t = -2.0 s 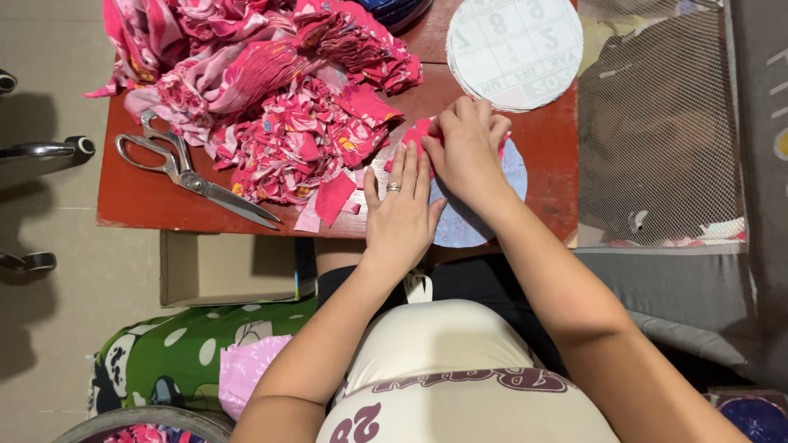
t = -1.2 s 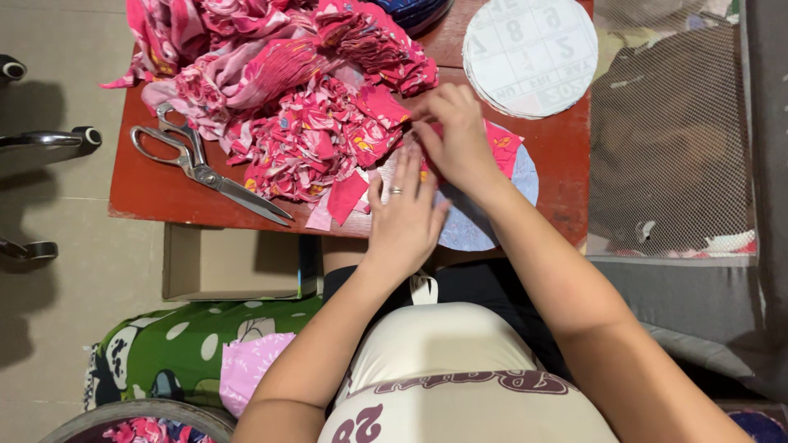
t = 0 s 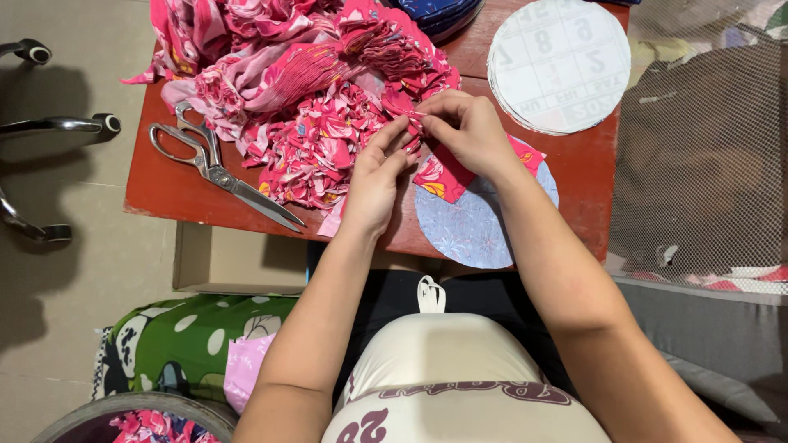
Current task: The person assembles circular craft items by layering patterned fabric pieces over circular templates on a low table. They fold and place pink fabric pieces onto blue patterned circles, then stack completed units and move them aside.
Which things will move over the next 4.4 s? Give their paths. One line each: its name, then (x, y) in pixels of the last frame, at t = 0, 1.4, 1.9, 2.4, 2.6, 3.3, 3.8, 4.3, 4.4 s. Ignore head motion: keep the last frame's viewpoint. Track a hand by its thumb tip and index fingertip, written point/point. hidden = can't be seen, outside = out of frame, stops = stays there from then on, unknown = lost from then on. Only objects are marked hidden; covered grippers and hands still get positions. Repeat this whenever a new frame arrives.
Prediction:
pink patterned fabric piece: (405, 114) (406, 116) (408, 118) (408, 116) (410, 117) (411, 105) (469, 184) (475, 204) (473, 202)
left hand: (406, 153)/(407, 119) (404, 156)/(402, 115) (405, 156)/(408, 121) (407, 156)/(407, 122) (404, 151)/(395, 116) (405, 103)/(410, 101) (459, 181)/(463, 164) (454, 178)/(462, 186) (451, 177)/(459, 182)
right hand: (427, 121)/(421, 117) (425, 118)/(420, 118) (423, 118)/(419, 117) (426, 113)/(423, 118) (429, 111)/(425, 116) (432, 131)/(425, 125) (475, 178)/(476, 160) (488, 199)/(493, 187) (494, 206)/(498, 197)

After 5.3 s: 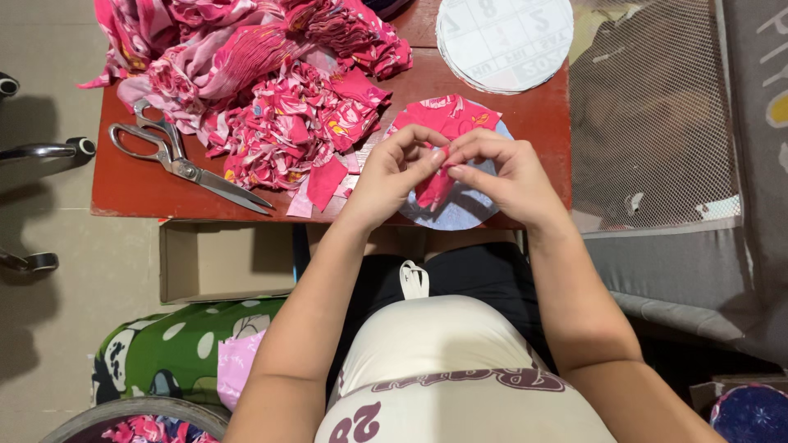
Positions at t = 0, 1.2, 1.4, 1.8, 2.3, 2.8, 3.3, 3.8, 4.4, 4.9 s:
pink patterned fabric piece: (435, 180) (439, 164) (454, 170) (443, 170) (441, 170) (444, 178) (444, 186) (445, 185) (426, 176) (430, 182)
left hand: (437, 158)/(442, 147) (413, 154)/(408, 144) (415, 150)/(414, 140) (427, 156)/(425, 135) (425, 168)/(431, 146) (420, 167)/(430, 141) (420, 171)/(431, 138) (430, 184)/(419, 125) (422, 188)/(392, 100) (417, 199)/(377, 128)
right hand: (455, 174)/(452, 165) (459, 170)/(458, 161) (470, 163)/(466, 153) (451, 177)/(454, 128) (444, 172)/(460, 115) (448, 181)/(455, 115) (445, 180)/(449, 112) (445, 175)/(444, 121) (435, 183)/(432, 163) (440, 171)/(443, 164)

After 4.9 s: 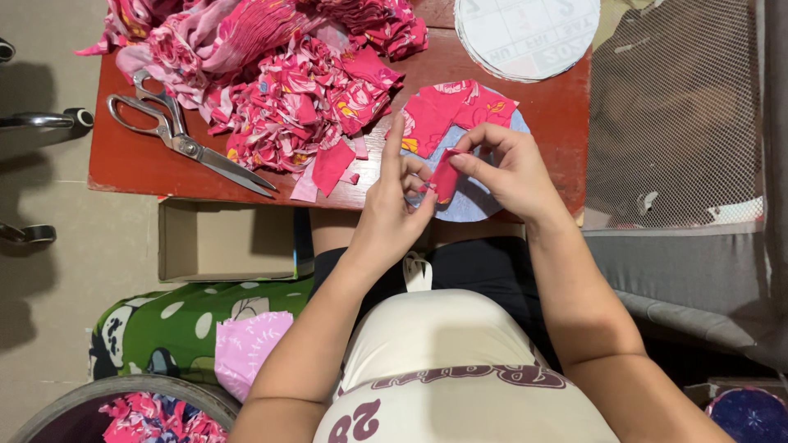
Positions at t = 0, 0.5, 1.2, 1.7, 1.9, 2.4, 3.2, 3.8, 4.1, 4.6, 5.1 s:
pink patterned fabric piece: (445, 176) (442, 179) (415, 168) (414, 167) (413, 168) (412, 168) (429, 170) (418, 171) (418, 171) (412, 164) (412, 164)
left hand: (429, 193)/(392, 116) (436, 193)/(415, 147) (407, 177)/(408, 192) (410, 183)/(401, 187) (405, 189)/(397, 188) (403, 189)/(396, 191) (439, 180)/(436, 143) (365, 173)/(383, 117) (397, 189)/(411, 155) (375, 154)/(376, 141) (371, 119)/(371, 95)
right hand: (455, 163)/(458, 156) (452, 165)/(455, 158) (410, 149)/(413, 144) (407, 148)/(413, 144) (406, 148)/(411, 143) (405, 149)/(412, 144) (469, 163)/(460, 145) (477, 174)/(465, 152) (448, 201)/(424, 176) (412, 133)/(409, 123) (392, 65)/(393, 58)

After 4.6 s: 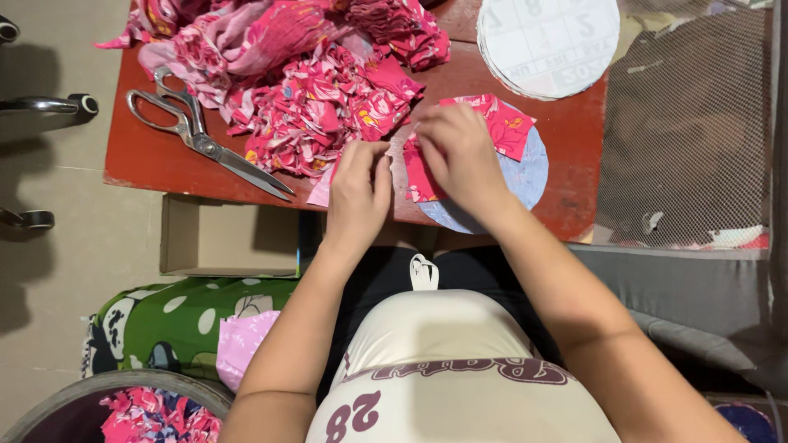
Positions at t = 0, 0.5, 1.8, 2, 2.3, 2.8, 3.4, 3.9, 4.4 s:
pink patterned fabric piece: (395, 80) (392, 75) (477, 183) (478, 180) (493, 192) (501, 194) (502, 198) (496, 188) (477, 200)
left hand: (384, 160)/(385, 147) (380, 125)/(381, 101) (457, 160)/(476, 174) (454, 153)/(470, 166) (472, 168)/(493, 181) (473, 176)/(496, 184) (491, 192)/(502, 183) (487, 201)/(485, 191) (474, 203)/(469, 191)
right hand: (422, 142)/(419, 131) (404, 73)/(405, 66) (502, 209)/(514, 198) (511, 211)/(515, 203) (502, 192)/(509, 184) (506, 191)/(515, 180) (509, 186)/(517, 175) (519, 182)/(522, 174) (489, 208)/(512, 175)

